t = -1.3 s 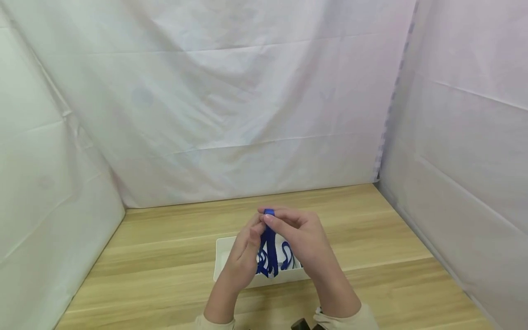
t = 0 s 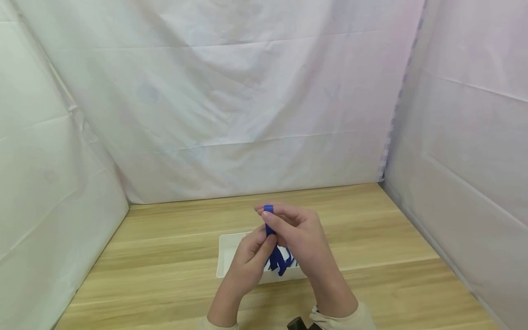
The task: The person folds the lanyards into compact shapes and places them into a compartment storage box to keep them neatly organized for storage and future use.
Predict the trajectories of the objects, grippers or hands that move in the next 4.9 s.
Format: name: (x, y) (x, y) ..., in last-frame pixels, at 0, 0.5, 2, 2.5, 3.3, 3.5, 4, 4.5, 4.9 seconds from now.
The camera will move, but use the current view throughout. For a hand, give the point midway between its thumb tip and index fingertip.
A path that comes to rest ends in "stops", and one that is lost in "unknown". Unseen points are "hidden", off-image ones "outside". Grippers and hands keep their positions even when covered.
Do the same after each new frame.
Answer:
blue lanyard with white clip: (271, 236) (274, 238) (255, 226) (248, 224) (253, 226) (252, 225) (255, 227) (249, 223) (255, 223)
left hand: (280, 242) (282, 246) (257, 217) (250, 211) (255, 212) (255, 210) (255, 209) (251, 209) (262, 216)
right hand: (260, 215) (262, 217) (288, 255) (284, 272) (299, 259) (300, 256) (287, 277) (282, 273) (273, 254)

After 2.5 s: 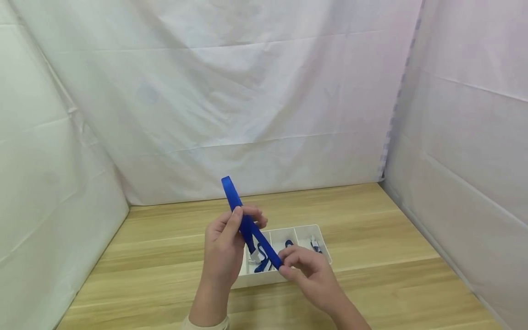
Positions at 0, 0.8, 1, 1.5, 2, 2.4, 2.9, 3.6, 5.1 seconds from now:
blue lanyard with white clip: (248, 225) (253, 227) (252, 225) (255, 227) (249, 223) (255, 223) (247, 230) (249, 229) (290, 263)
left hand: (250, 211) (254, 212) (254, 210) (254, 209) (250, 209) (261, 216) (239, 203) (234, 208) (295, 258)
right hand: (284, 273) (299, 259) (300, 256) (287, 277) (282, 273) (273, 254) (271, 268) (275, 265) (288, 246)

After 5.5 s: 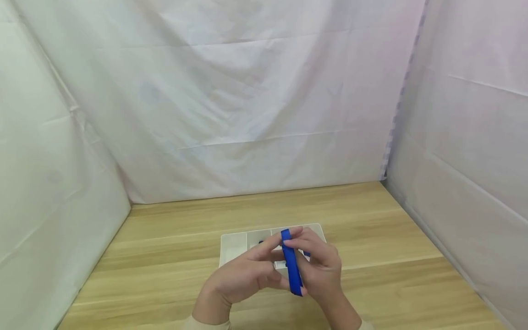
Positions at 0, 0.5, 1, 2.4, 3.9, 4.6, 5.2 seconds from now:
blue lanyard with white clip: (292, 264) (294, 248) (273, 239) (268, 235) (278, 245) (283, 249) (287, 250)
left hand: (294, 256) (280, 250) (271, 233) (269, 225) (278, 243) (284, 251) (287, 251)
right hand: (287, 249) (299, 238) (276, 252) (274, 263) (280, 247) (284, 242) (286, 244)

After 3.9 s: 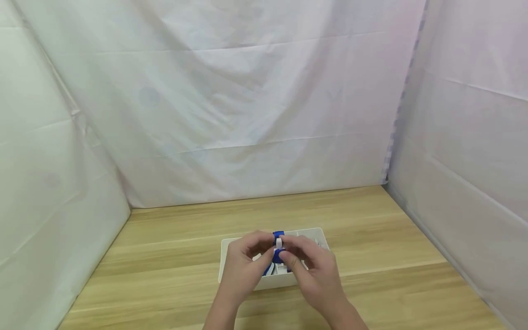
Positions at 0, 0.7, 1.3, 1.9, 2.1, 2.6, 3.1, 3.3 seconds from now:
blue lanyard with white clip: (279, 248) (284, 253) (287, 254) (283, 253) (280, 245) (276, 239) (250, 241) (243, 239)
left hand: (279, 247) (284, 254) (288, 255) (278, 254) (271, 247) (238, 250) (234, 254) (234, 256)
right hand: (281, 250) (285, 245) (287, 247) (285, 250) (283, 244) (274, 239) (247, 239) (244, 240)

